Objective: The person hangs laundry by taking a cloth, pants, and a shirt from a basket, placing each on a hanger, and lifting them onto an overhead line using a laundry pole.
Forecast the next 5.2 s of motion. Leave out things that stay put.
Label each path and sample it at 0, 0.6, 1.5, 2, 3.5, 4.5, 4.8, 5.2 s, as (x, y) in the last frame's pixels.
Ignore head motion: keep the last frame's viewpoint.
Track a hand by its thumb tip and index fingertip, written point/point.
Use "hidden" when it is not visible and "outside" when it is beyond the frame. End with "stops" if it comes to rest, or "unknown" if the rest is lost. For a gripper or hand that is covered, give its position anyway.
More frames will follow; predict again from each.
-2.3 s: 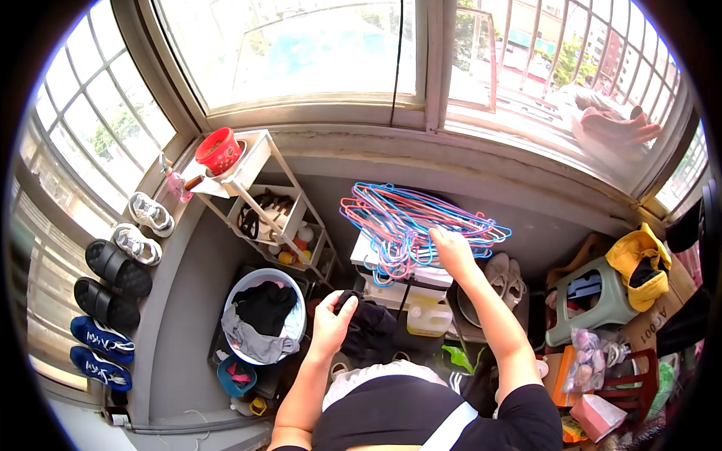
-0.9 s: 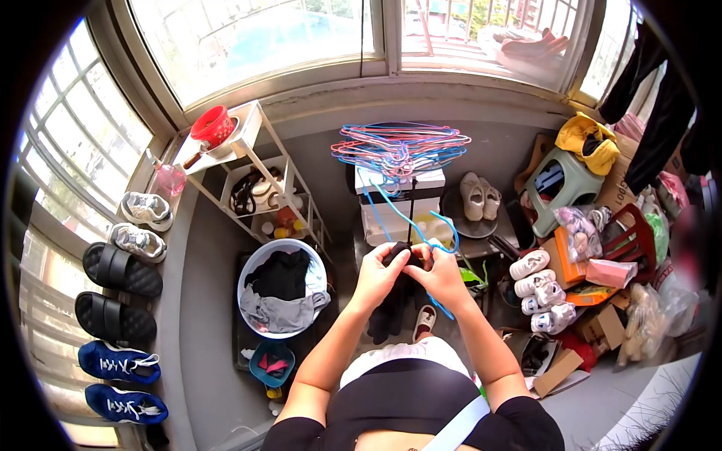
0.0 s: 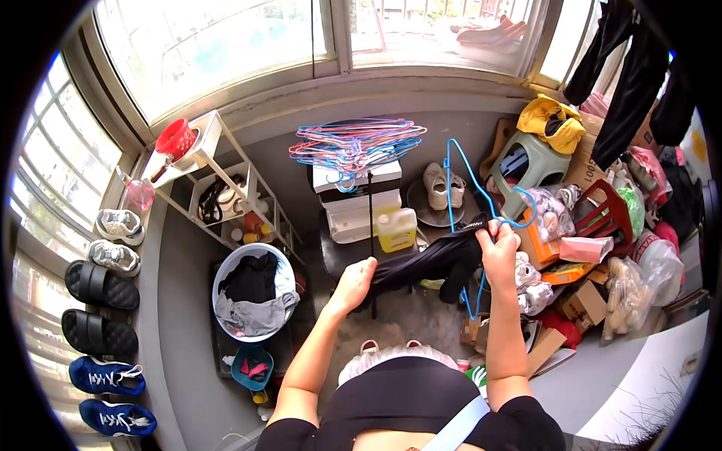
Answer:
black t-shirt: (434, 265) (444, 281) (452, 280) (400, 300) (422, 306) (387, 305) (397, 299) (409, 291)
blue clothes hanger: (479, 209) (503, 215) (511, 248) (508, 289) (453, 256) (420, 246) (383, 257) (394, 263)
left hand: (377, 260)/(375, 272) (384, 274)/(385, 265) (408, 248)/(413, 245) (397, 251)/(393, 248) (425, 260)/(417, 259) (384, 260)/(377, 258) (364, 272)/(357, 269) (370, 277)/(363, 274)
right hand: (477, 229)/(491, 234) (502, 235)/(516, 238) (512, 260)/(518, 274) (533, 285)/(530, 309) (502, 247)/(501, 248) (418, 275)/(414, 275) (455, 256)/(455, 255) (470, 245)/(469, 244)

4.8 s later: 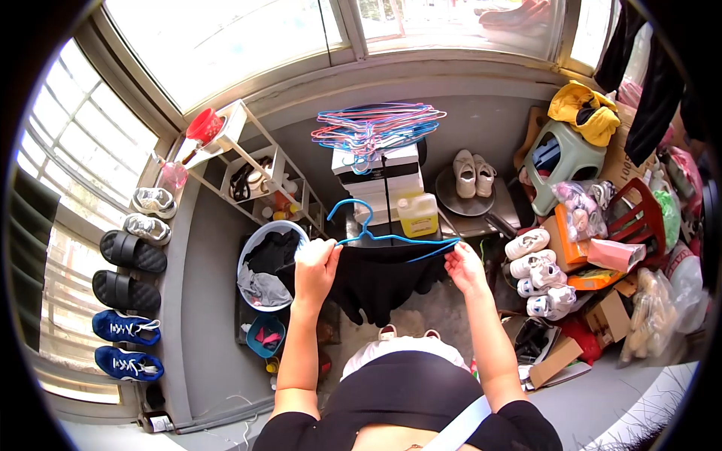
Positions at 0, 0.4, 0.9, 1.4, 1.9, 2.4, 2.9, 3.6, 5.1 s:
black t-shirt: (381, 280) (392, 273) (395, 278) (394, 279) (392, 266) (373, 257) (326, 276) (328, 242) (326, 258)
blue clothes hanger: (370, 237) (379, 243) (390, 237) (407, 217) (405, 211) (365, 215) (324, 231) (317, 228) (323, 231)
black laundry pole: (388, 209) (388, 209) (388, 209) (388, 209) (388, 209) (388, 209) (388, 209) (388, 209) (362, 265)
left hand: (340, 247)/(334, 245) (348, 253)/(341, 250) (364, 251)/(360, 246) (343, 243)/(339, 241) (333, 238)/(331, 232) (349, 225)/(347, 222) (305, 245)/(306, 241) (307, 237)/(309, 239) (315, 240)/(316, 240)
right hand: (456, 243)/(456, 243) (468, 233)/(467, 232) (428, 240)/(432, 235) (443, 224)/(446, 220) (443, 218)/(447, 213) (425, 229)/(425, 207) (383, 242)/(385, 236) (388, 187)/(389, 182) (351, 241)/(351, 238)

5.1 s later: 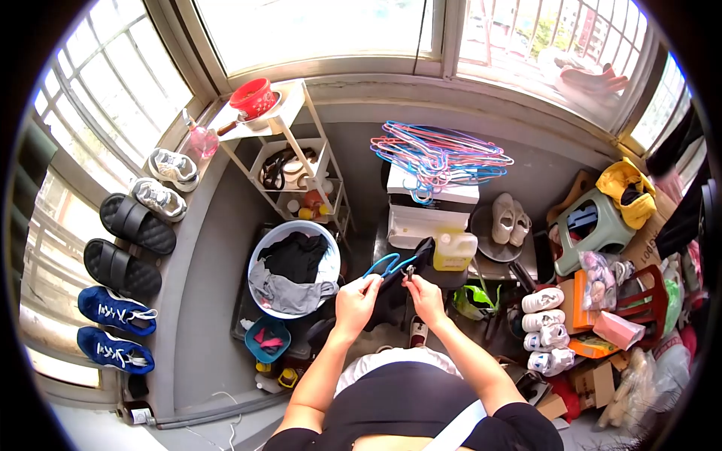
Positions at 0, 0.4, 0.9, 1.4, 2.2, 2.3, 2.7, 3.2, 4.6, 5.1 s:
black t-shirt: (387, 302) (386, 322) (432, 329) (480, 311) (588, 289) (595, 285) (624, 274) (631, 250) hidden hidden
blue clothes hanger: (389, 271) (397, 293) (453, 290) (541, 258) (642, 228) (649, 217) (678, 197) (684, 164) hidden hidden
black laundry pole: (407, 304) (399, 327) (430, 331) (494, 317) (571, 294) (581, 286) (607, 270) (619, 249) (682, 174) hidden
left hand: (379, 280)/(378, 278) (387, 303)/(388, 301) (431, 305)/(435, 286) (489, 332)/(495, 322) (574, 311)/(576, 310) (585, 307)/(585, 310) (624, 297)/(628, 295) (559, 326)/(566, 309) (655, 218)/(653, 227) (690, 188)/(692, 184)
right hand: (408, 283)/(408, 278) (401, 309)/(401, 303) (445, 311)/(444, 305) (541, 294)/(538, 285) (570, 331)/(587, 316) (564, 335)/(582, 320) (547, 335)/(547, 329) (579, 320)/(579, 315) (620, 250)/(618, 246) (652, 213)/(651, 216)

